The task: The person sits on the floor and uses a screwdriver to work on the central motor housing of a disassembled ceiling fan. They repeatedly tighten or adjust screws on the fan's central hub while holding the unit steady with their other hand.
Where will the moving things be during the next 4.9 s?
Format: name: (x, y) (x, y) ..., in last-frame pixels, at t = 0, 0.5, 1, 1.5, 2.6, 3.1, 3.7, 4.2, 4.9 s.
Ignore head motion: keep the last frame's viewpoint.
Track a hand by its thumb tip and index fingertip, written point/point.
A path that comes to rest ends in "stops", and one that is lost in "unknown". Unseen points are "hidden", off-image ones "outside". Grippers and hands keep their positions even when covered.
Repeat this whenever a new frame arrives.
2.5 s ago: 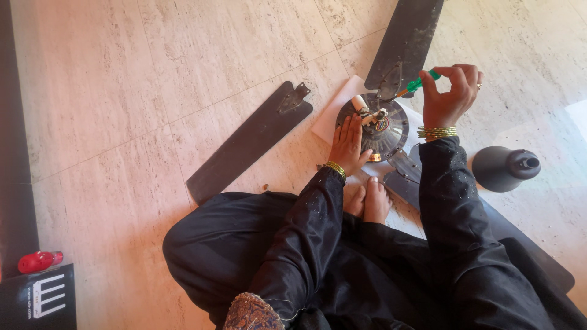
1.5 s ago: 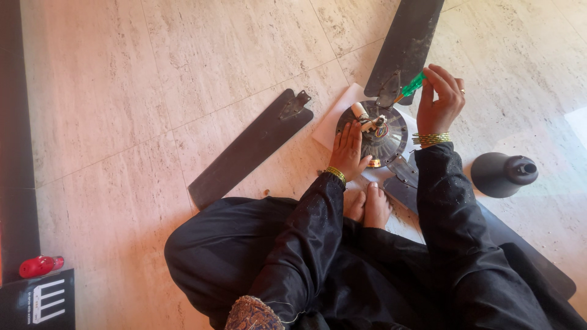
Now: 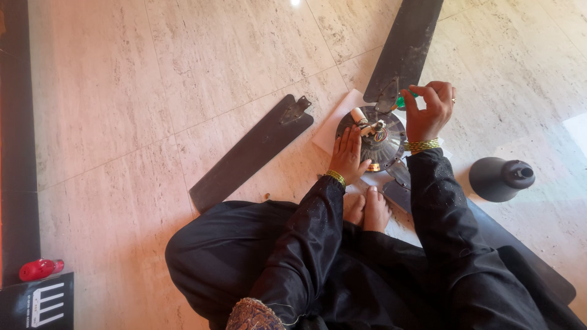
right hand: (402, 92)/(412, 90) (418, 86)/(418, 80) (404, 91)/(411, 85) (407, 86)/(410, 83) (412, 82)/(410, 75) (392, 91)/(397, 89) (402, 90)/(409, 82) (416, 81)/(415, 77) (404, 89)/(406, 86)

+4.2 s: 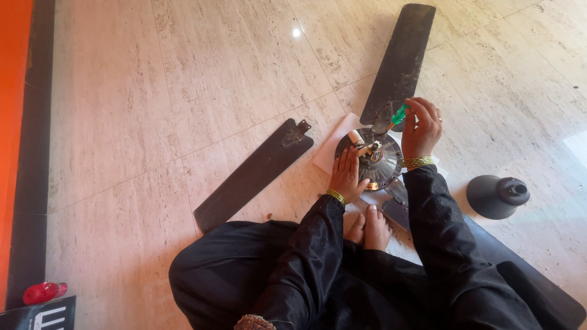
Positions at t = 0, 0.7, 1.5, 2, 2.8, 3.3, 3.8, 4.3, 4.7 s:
green-handled screwdriver: (397, 117) (393, 122) (401, 120) (404, 124) (403, 127) (396, 128) (388, 129) (391, 131) (394, 128)
right hand: (409, 106)/(408, 102) (398, 113)/(400, 110) (414, 111)/(415, 107) (415, 109)/(423, 111) (408, 114)/(412, 118) (387, 113)/(393, 116) (391, 120)/(398, 122) (392, 118)/(401, 121) (400, 126)/(404, 121)

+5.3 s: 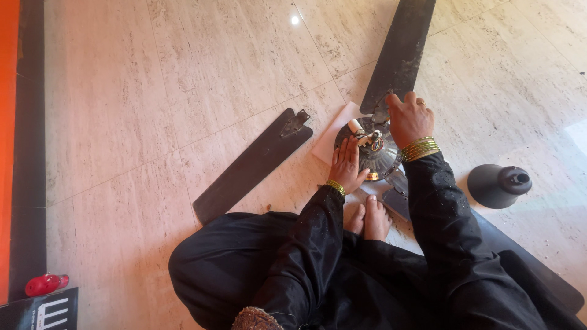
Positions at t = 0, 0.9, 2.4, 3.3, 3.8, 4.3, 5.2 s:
green-handled screwdriver: (395, 114) (396, 113) (403, 117) (401, 111) (394, 113) (419, 112) (392, 125)
right hand: (390, 109)/(391, 104) (399, 93)/(408, 100) (419, 92)/(418, 103) (410, 102)/(413, 95) (408, 110)/(405, 103) (437, 97)/(434, 89) (382, 125)/(392, 123)

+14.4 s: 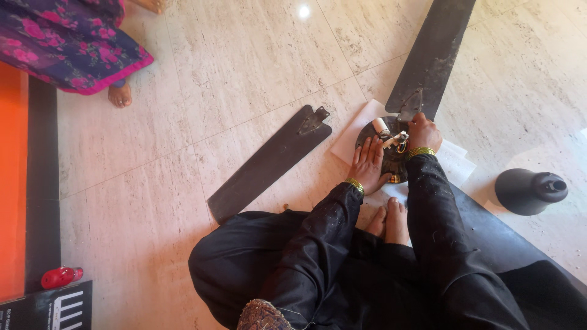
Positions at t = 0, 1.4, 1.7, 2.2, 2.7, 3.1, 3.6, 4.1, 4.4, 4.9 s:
green-handled screwdriver: hidden hidden hidden hidden hidden (427, 155) (481, 134) (467, 151) (458, 163) (441, 186)
small metal screw: hidden hidden hidden hidden hidden (455, 118) (455, 118) (439, 121) hidden hidden
left hand: (390, 176)/(379, 139) (391, 176)/(379, 139) (391, 176)/(380, 139) (390, 176)/(380, 139) (391, 176)/(380, 139) (389, 177)/(378, 139) (390, 178)/(377, 140) (390, 179)/(375, 141) (390, 177)/(375, 139) (361, 173)/(365, 146)
right hand: (410, 122)/(416, 123) (411, 121)/(418, 126) (411, 119)/(420, 126) (413, 122)/(419, 123) (413, 123)/(418, 124) (425, 121)/(426, 121) (469, 129)/(479, 124) (440, 125)/(440, 126) (442, 127)/(443, 123) (391, 183)/(390, 182)

